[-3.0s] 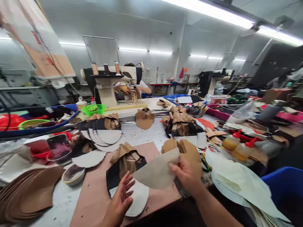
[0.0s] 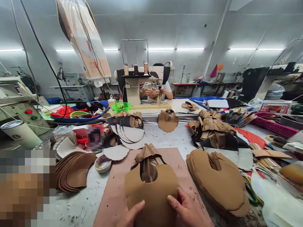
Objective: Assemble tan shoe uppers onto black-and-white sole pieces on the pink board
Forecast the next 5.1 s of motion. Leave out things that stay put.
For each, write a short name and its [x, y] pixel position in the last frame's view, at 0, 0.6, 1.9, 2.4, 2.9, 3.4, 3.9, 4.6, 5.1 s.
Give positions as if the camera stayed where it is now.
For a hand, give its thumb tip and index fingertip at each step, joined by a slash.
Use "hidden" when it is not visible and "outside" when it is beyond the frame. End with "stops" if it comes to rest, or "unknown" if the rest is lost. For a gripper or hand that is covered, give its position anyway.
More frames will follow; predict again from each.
tan U-notched shoe upper: [153, 197] [154, 193] [147, 190] [147, 184] [147, 179] [146, 178] [145, 177] stops
left hand: [143, 196]/[144, 189] [141, 192]/[141, 179] [168, 188]/[168, 173] [167, 179]/[170, 171] [167, 176]/[169, 165] [171, 179]/[169, 167] [166, 180]/[170, 168] [169, 180]/[170, 167] [170, 180]/[169, 167]
right hand: [169, 196]/[160, 186] [166, 189]/[167, 193] [171, 171]/[168, 165] [173, 173]/[167, 170] [171, 171]/[166, 169] unknown

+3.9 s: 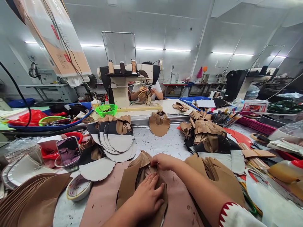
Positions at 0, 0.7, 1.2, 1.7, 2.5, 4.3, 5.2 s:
black-and-white shoe piece with tan straps: [143, 174] [143, 174] [143, 174] [143, 174] hidden [147, 210] [150, 127]
tan U-notched shoe upper: [135, 202] [136, 198] [135, 200] [135, 199] [126, 221] outside [151, 140]
left hand: [161, 203]/[165, 185] [165, 204]/[165, 185] [165, 203]/[164, 184] [165, 203]/[164, 184] outside/[163, 206] [136, 217]/[139, 203] [108, 176]/[115, 170]
right hand: [160, 166]/[151, 168] [161, 168]/[155, 168] [156, 170]/[155, 168] [156, 170]/[156, 163] [128, 203]/[128, 202] [138, 184]/[138, 177] [153, 123]/[153, 112]

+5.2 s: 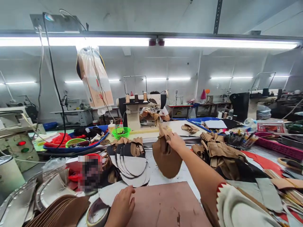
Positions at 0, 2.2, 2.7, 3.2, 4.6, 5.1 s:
tan U-notched shoe upper: [168, 161] [175, 153] stops
left hand: [129, 198]/[134, 192] outside outside outside outside outside
right hand: [169, 144]/[167, 133] outside outside outside outside outside

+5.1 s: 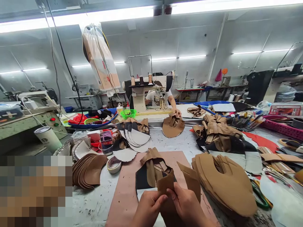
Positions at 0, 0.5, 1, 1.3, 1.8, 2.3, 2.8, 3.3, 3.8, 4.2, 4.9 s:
tan U-notched shoe upper: [178, 203] [172, 205] [174, 200] [164, 186] [160, 198] [160, 198] [159, 196] [153, 192] [152, 187] stops
left hand: [168, 193]/[161, 208] [151, 194]/[155, 198] [162, 186]/[163, 177] [150, 170]/[151, 165] [146, 189]/[147, 183] [145, 190]/[146, 186] [163, 207]/[164, 186] [173, 189]/[173, 182] [172, 190]/[174, 172] [173, 179]/[173, 168] [176, 179]/[172, 167]
right hand: [170, 190]/[170, 194] [165, 184]/[165, 190] [190, 187]/[182, 192] [176, 171]/[171, 165] [171, 195]/[170, 195] [170, 195]/[170, 194] [171, 180]/[170, 173] [174, 172]/[174, 174] [169, 161]/[162, 160] [165, 155]/[162, 153] [164, 157]/[164, 155]

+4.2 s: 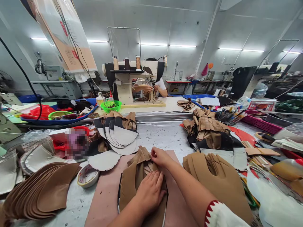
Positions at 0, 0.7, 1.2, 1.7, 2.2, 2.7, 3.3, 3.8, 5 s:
black-and-white shoe piece with tan straps: [143, 172] [143, 172] [143, 172] [143, 172] [143, 172] [143, 172] [143, 172] [147, 192] [163, 112]
tan U-notched shoe upper: [137, 198] [138, 199] [138, 202] [135, 211] [158, 224] [156, 223] [151, 220] [149, 219] [168, 116]
black-and-white shoe piece with tan straps: [125, 130] [125, 130] [125, 130] [125, 130] [125, 130] [125, 130] [125, 130] [125, 130] [119, 135]
left hand: [164, 191]/[164, 175] [167, 191]/[163, 174] [167, 190]/[163, 174] [167, 223]/[164, 197] outside/[145, 207] outside/[134, 196] [133, 206]/[137, 189] [132, 196]/[138, 185] [128, 146]/[127, 142]
right hand: [154, 159]/[151, 156] [154, 161]/[153, 159] [153, 163]/[157, 160] [133, 181]/[130, 177] [133, 192]/[130, 192] [133, 189]/[131, 188] [142, 172]/[139, 174] [141, 173]/[138, 169] [207, 166]/[198, 160]

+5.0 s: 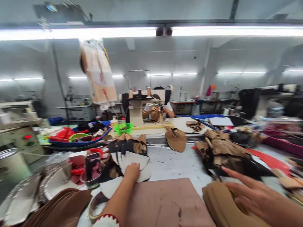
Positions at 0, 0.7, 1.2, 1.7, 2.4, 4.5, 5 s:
black-and-white shoe piece with tan straps: [133, 156] outside stops
tan U-notched shoe upper: [227, 211] [227, 211] [227, 211] [227, 211] [227, 211] [227, 211] outside
right hand: [233, 199]/[221, 190] outside outside unknown

